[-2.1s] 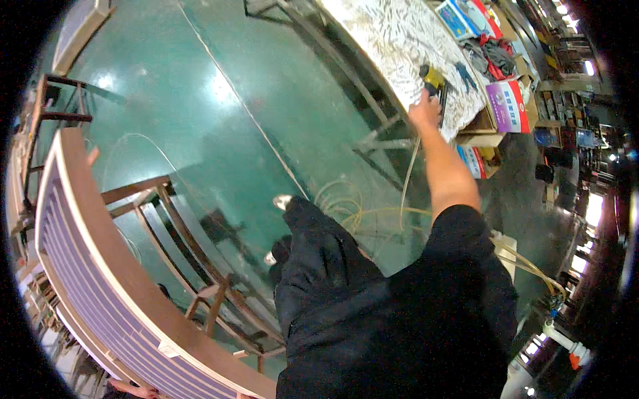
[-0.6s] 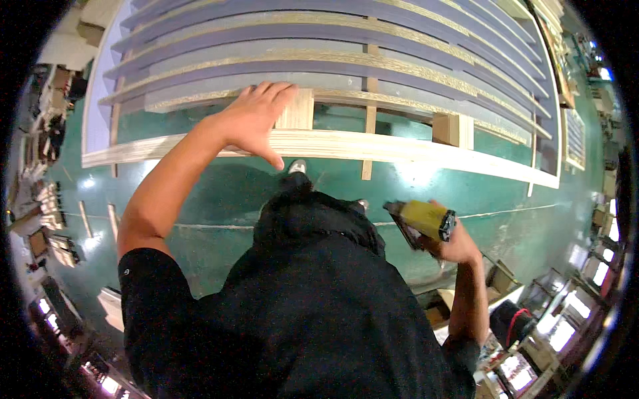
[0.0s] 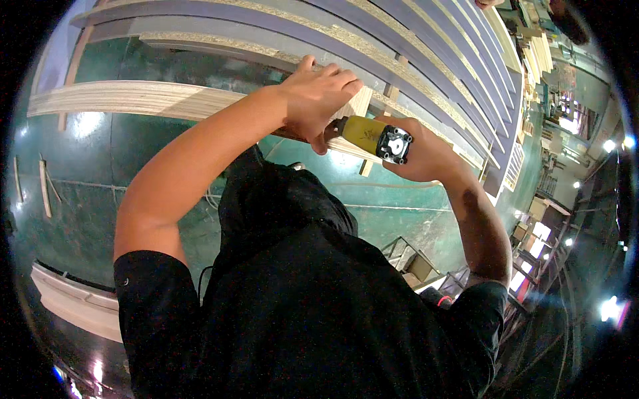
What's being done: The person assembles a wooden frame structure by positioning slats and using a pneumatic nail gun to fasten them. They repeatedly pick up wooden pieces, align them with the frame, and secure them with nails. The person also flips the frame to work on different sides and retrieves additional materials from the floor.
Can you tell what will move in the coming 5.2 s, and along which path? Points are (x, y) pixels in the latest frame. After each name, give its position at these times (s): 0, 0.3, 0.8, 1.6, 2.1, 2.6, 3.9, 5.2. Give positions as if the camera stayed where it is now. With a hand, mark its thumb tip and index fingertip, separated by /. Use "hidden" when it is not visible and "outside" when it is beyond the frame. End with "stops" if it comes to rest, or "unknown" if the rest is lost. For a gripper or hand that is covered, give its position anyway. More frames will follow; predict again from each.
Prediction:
yellow pneumatic nail gun: (373, 137) (375, 134) (369, 131) (386, 141) (423, 201) (467, 202) (466, 210) (457, 177)
left hand: (313, 148)/(359, 82) (313, 150)/(359, 83) (313, 147)/(359, 84) (311, 147)/(358, 82) (341, 131)/(363, 76) (431, 171)/(453, 157) (436, 147)/(459, 149) (416, 175)/(444, 150)
right hand: (384, 161)/(374, 126) (382, 158)/(372, 123) (378, 154)/(369, 134) (395, 165)/(387, 131) (431, 222)/(426, 190) (468, 217)/(467, 195) (467, 222)/(467, 205) (461, 195)/(457, 170)

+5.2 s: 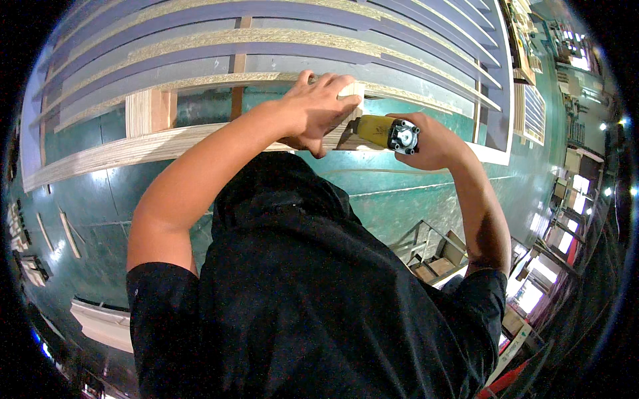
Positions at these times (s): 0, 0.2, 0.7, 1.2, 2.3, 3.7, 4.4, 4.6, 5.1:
yellow pneumatic nail gun: (384, 132) (387, 133) (389, 146) (341, 264) (331, 326) hidden hidden hidden hidden
left hand: (316, 149)/(355, 99) (314, 150)/(355, 98) (310, 150)/(350, 95) (338, 124)/(348, 91) (321, 72)/(313, 39) (142, 119)/(131, 97) (141, 109)/(131, 93) (143, 109)/(133, 92) (136, 105)/(131, 90)
right hand: (399, 159)/(383, 121) (401, 160)/(385, 122) (400, 171)/(390, 142) (331, 264)/(334, 265) (328, 325)/(333, 330) (341, 111)/(354, 84) (343, 105)/(357, 78) (345, 106)/(360, 80) (346, 102)/(362, 80)

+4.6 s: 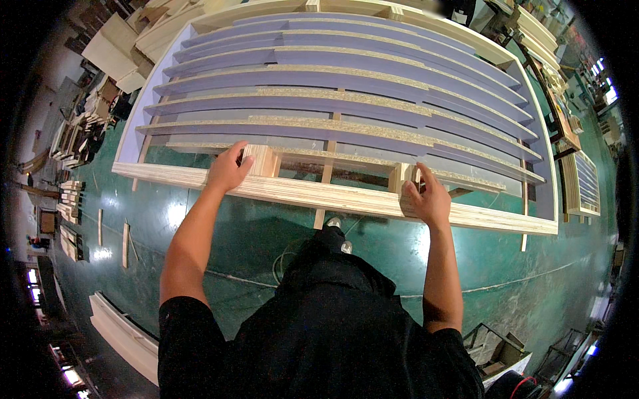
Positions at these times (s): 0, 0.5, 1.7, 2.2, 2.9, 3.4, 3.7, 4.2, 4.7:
left hand: (252, 158)/(246, 144) (248, 154)/(245, 142) (241, 161)/(236, 160) (238, 172)/(235, 169) (241, 172)/(240, 169) (239, 171)/(237, 168) (241, 172)/(240, 168) (247, 167)/(241, 164) (231, 164)/(225, 164)
right hand: (408, 185)/(420, 164) (409, 182)/(421, 164) (407, 181)/(417, 164) (407, 181)/(417, 164) (407, 181)/(416, 164) (407, 181)/(416, 164) (410, 180)/(419, 164) (416, 184)/(422, 168) (396, 179)/(403, 164)

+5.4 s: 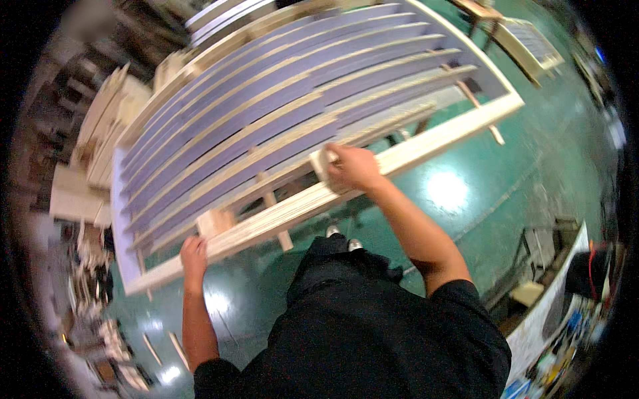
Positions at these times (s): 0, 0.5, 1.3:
left hand: (205, 240)/(203, 239) (205, 241)/(207, 239) (246, 279)/(245, 277)
right hand: (333, 166)/(331, 149) (334, 163)/(334, 145) (363, 147)/(357, 133)

